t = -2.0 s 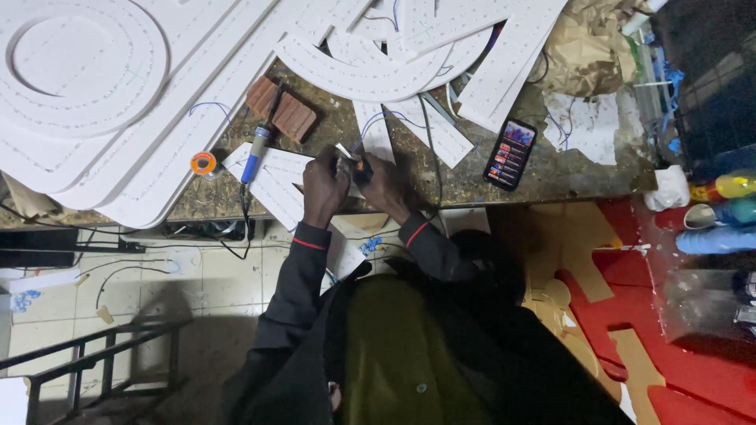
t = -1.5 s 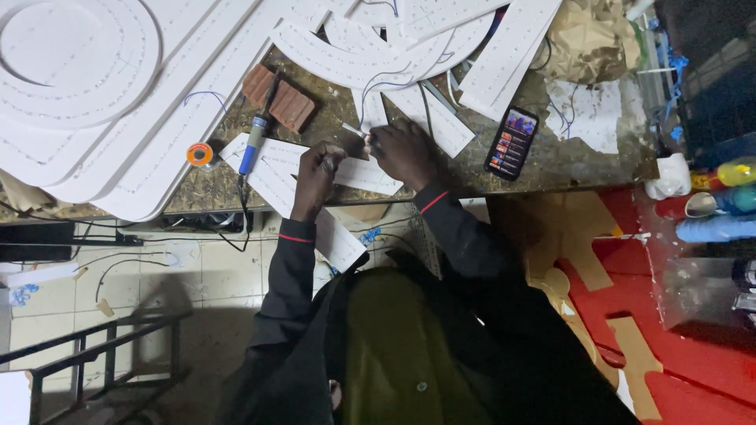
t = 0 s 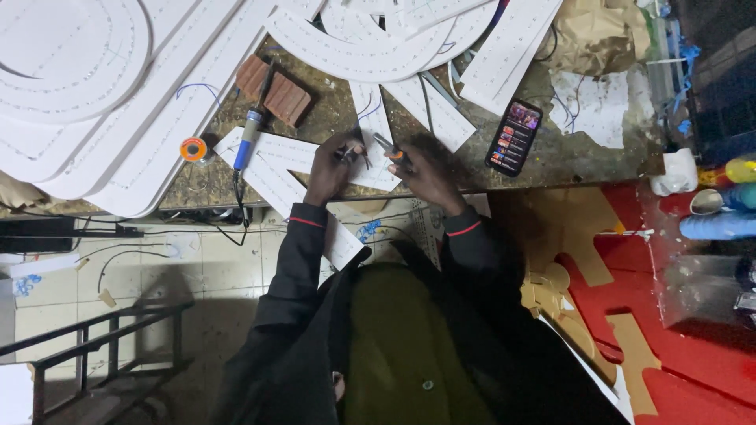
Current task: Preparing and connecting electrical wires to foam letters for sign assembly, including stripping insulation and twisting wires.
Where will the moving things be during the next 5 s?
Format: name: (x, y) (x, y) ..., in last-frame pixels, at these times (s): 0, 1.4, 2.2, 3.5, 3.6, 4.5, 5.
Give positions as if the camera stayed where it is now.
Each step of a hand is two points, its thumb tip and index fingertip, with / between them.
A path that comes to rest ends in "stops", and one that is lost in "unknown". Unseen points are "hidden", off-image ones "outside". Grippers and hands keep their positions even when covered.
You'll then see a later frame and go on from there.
orange and black pliers: (393, 153) (435, 140) (444, 142) (443, 137) (443, 134) (353, 178) (342, 177)
bundle of thin blue wire: (348, 155) (329, 195) (332, 200) (327, 191) (321, 188) (327, 178) (326, 180)
left hand: (362, 144)/(362, 142) (333, 195)/(342, 191) (335, 201)/(341, 202) (325, 186)/(335, 193) (320, 185)/(332, 188) (331, 168)/(332, 146) (336, 174)/(326, 144)
right hand: (383, 167)/(388, 153) (408, 142)/(418, 130) (417, 144)/(429, 132) (419, 140)/(427, 129) (420, 140)/(429, 127) (345, 194)/(345, 169) (338, 194)/(339, 167)

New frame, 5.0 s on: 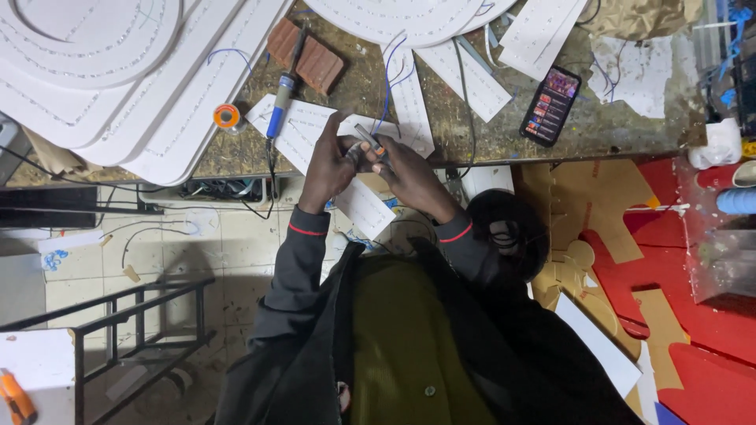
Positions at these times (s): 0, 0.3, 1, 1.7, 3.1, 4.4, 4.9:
orange and black pliers: (374, 146) (377, 139) (394, 131) (390, 115) (444, 138) (455, 69) (463, 72)
bundle of thin blue wire: (358, 150) (360, 144) (375, 132) (366, 121) (382, 115) (348, 153) (349, 144)
left hand: (368, 144)/(359, 112) (381, 138)/(376, 144) (395, 122)/(387, 132) (388, 113)/(382, 123) (400, 105)/(398, 110) (354, 148)/(362, 146) (355, 136)/(362, 136)
right hand: (371, 164)/(371, 136) (376, 162)/(378, 128) (383, 153)/(384, 121) (395, 125)/(391, 111) (446, 152)/(444, 132) (428, 74)/(437, 61) (443, 69)/(452, 55)

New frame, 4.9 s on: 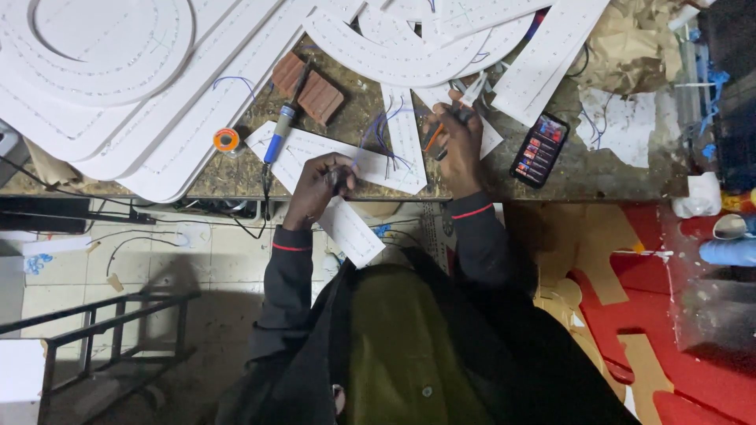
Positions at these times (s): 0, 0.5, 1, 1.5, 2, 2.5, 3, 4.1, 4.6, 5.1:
orange and black pliers: (458, 113) (391, 155) (377, 151) (374, 159) (372, 164) (379, 145) (379, 140) (406, 164) (397, 141) (473, 101)
bundle of thin blue wire: (345, 175) (345, 155) (355, 153) (358, 163) (357, 168) (364, 154) (359, 154) (369, 153) (364, 161) (348, 170)
left hand: (351, 168)/(358, 168) (347, 139)/(354, 136) (363, 145)/(354, 110) (366, 160)/(353, 114) (366, 165)/(359, 119) (371, 146)/(373, 145) (370, 143)/(377, 146) (378, 148)/(382, 142) (385, 156)/(377, 157) (358, 162)/(355, 170)
right hand: (439, 110)/(448, 97) (379, 162)/(379, 141) (370, 175)/(373, 130) (383, 183)/(372, 147) (379, 189)/(370, 150) (372, 165)/(373, 135) (386, 150)/(378, 130) (407, 180)/(402, 161) (380, 154)/(381, 137) (447, 103)/(457, 91)

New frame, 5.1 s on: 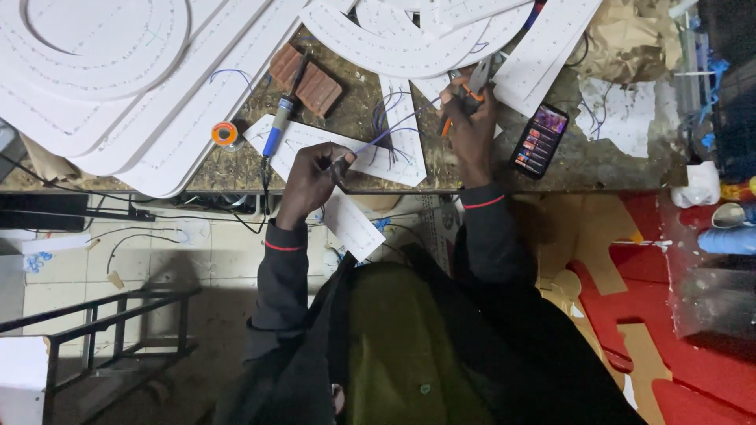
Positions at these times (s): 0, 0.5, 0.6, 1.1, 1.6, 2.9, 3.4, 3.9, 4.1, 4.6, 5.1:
orange and black pliers: (470, 93) (479, 90) (470, 101) (389, 148) (380, 142) (390, 125) (385, 133) (383, 156) (388, 158) (390, 173) (406, 149)
bundle of thin blue wire: (346, 164) (358, 163) (354, 155) (353, 136) (361, 144) (366, 146) (367, 140) (362, 145) (366, 150) (368, 159) (364, 165)
left hand: (356, 156)/(353, 165) (359, 159)/(371, 161) (359, 151)/(369, 152) (357, 125)/(362, 125) (369, 130)/(370, 110) (383, 138)/(382, 145) (384, 131)/(382, 133) (367, 139)/(369, 136) (371, 143)/(374, 140) (380, 154)/(377, 155) (377, 159)/(375, 162)
right hand: (444, 96)/(454, 84) (453, 88)/(468, 76) (454, 90)/(464, 83) (377, 158)/(379, 141) (370, 166)/(372, 135) (399, 141)/(389, 122) (396, 156)/(387, 153) (405, 159)/(392, 160) (405, 161)/(394, 161) (410, 178)/(384, 167) (396, 172)/(401, 146)

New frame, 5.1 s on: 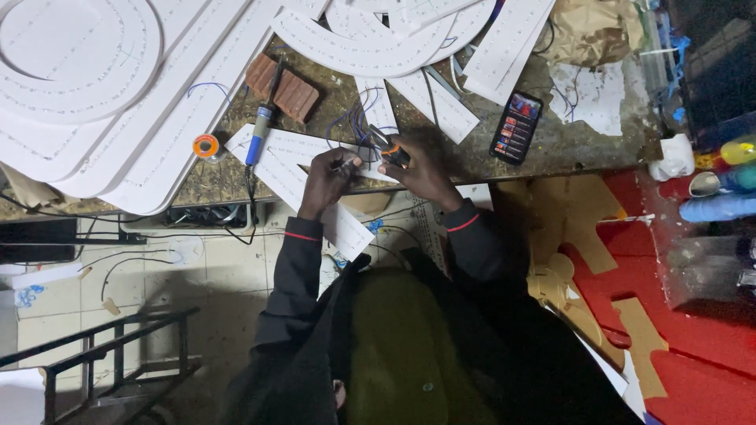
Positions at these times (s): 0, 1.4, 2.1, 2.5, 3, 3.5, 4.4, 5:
orange and black pliers: (387, 146) (440, 84) (441, 85) (401, 137) (368, 166) (352, 154) (354, 146) (347, 139)
bundle of thin blue wire: (347, 166) (333, 177) (335, 176) (324, 166) (322, 160) (332, 157) (337, 152) (332, 144)
left hand: (360, 159)/(359, 162) (338, 176)/(347, 173) (338, 172)/(347, 170) (331, 152)/(334, 148) (321, 149)/(325, 136) (338, 145)/(335, 127) (347, 140)/(329, 109) (337, 130)/(324, 103)
right hand: (380, 170)/(382, 144) (418, 95)/(428, 72) (419, 88)/(430, 75) (396, 133)/(393, 116) (353, 185)/(356, 156) (351, 176)/(348, 138) (352, 170)/(346, 135) (345, 152)/(347, 135)

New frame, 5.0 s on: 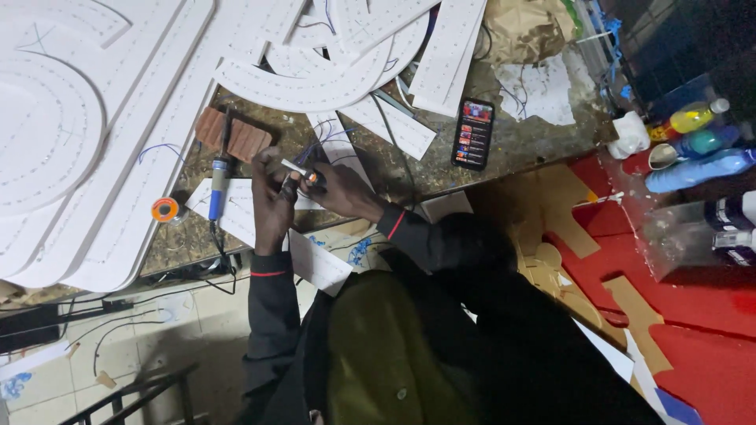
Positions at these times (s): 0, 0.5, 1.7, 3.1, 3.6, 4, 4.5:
orange and black pliers: (306, 175) (308, 161) (324, 188) (330, 167) (382, 125) (373, 118) (357, 119)
bundle of thin blue wire: (289, 184) (285, 174) (292, 172) (305, 197) (308, 204) (303, 211) (282, 227)
left hand: (291, 170)/(273, 146) (288, 172)/(293, 154) (295, 163)/(298, 154) (317, 189)/(314, 163) (314, 198)/(321, 197) (304, 206)/(316, 207) (286, 211)/(302, 215)
right hand: (306, 188)/(306, 170) (322, 172)/(312, 153) (341, 186)/(324, 183) (317, 184)/(316, 171) (360, 130)/(367, 116) (355, 123)/(359, 110) (337, 125)/(344, 111)

